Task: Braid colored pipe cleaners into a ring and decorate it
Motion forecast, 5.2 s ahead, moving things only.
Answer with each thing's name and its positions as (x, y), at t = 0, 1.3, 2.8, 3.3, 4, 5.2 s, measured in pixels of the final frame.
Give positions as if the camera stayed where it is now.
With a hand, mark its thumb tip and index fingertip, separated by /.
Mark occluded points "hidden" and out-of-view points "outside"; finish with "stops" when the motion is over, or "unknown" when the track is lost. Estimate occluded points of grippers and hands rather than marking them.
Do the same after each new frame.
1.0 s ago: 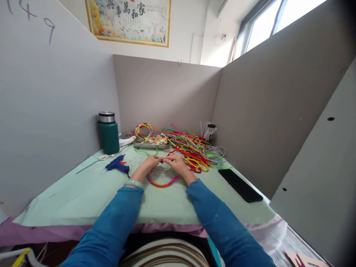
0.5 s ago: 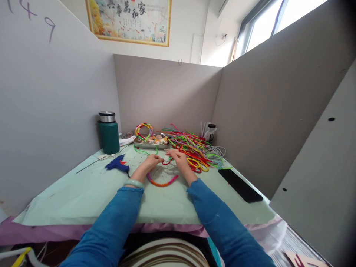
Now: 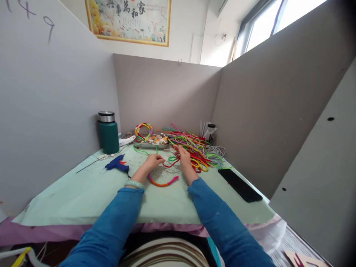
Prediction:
left hand: (165, 160)/(163, 163) (165, 159)/(164, 161) (163, 153)/(160, 156) (168, 158)/(164, 160) (169, 159)/(165, 161) (167, 156)/(164, 159)
right hand: (180, 146)/(174, 146) (168, 157)/(166, 157) (171, 153)/(170, 155) unknown

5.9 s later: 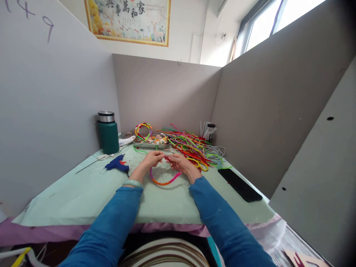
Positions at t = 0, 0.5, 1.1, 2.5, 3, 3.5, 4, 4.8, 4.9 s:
red pipe cleaner: (170, 159) (171, 157) (172, 157) (175, 154) (175, 153) (175, 153) (175, 153) (175, 157) (175, 157)

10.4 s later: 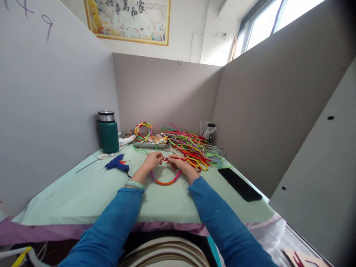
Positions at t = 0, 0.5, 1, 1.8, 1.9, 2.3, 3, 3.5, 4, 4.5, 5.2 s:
multicolored braided pipe cleaner ring: (165, 183) (165, 183) (165, 183) (165, 183) (165, 183) (165, 181) (165, 181) (164, 183) (163, 191) (164, 188) (164, 186)
left hand: (164, 158)/(163, 161) (164, 157)/(163, 161) (164, 158)/(163, 161) (164, 157)/(162, 161) (164, 156)/(162, 160) (163, 153)/(162, 157) (163, 153)/(161, 157) (166, 155)/(163, 161) (170, 164)/(164, 168) (167, 161)/(164, 165) (166, 158)/(163, 162)

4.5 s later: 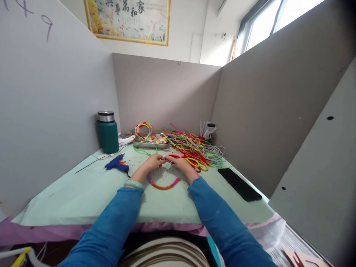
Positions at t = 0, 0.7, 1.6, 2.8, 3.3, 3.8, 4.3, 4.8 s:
left hand: (167, 161)/(164, 165) (166, 158)/(163, 162) (164, 160)/(162, 163) (163, 158)/(163, 161) (163, 156)/(162, 159) (166, 154)/(164, 158) (167, 157)/(166, 160) (168, 157)/(166, 160)
right hand: (167, 157)/(166, 159) (165, 159)/(163, 161) (165, 161)/(164, 159) (167, 159)/(166, 153) (167, 160)/(167, 157) (169, 157)/(169, 154) (170, 155)/(171, 153) (171, 152)/(169, 157)

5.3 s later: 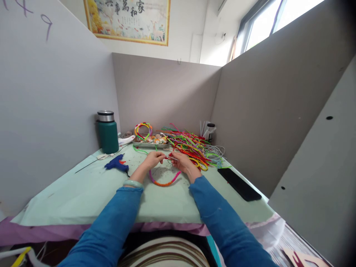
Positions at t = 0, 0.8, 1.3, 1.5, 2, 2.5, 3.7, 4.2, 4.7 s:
red pipe cleaner: (171, 156) (172, 156) (172, 154) (173, 153) (172, 153) (173, 152) (164, 151) (168, 153) (167, 153)
left hand: (166, 156)/(164, 162) (168, 158)/(166, 162) (168, 161)/(168, 160) (167, 161)/(167, 163) (165, 160)/(164, 165) (162, 160)/(162, 163) (160, 159)/(161, 162) stops
right hand: (172, 152)/(170, 155) (171, 155)/(172, 156) (171, 154)/(171, 155) (171, 154)/(170, 156) (170, 154)/(169, 157) (169, 154)/(169, 158) (159, 153)/(155, 140) unknown

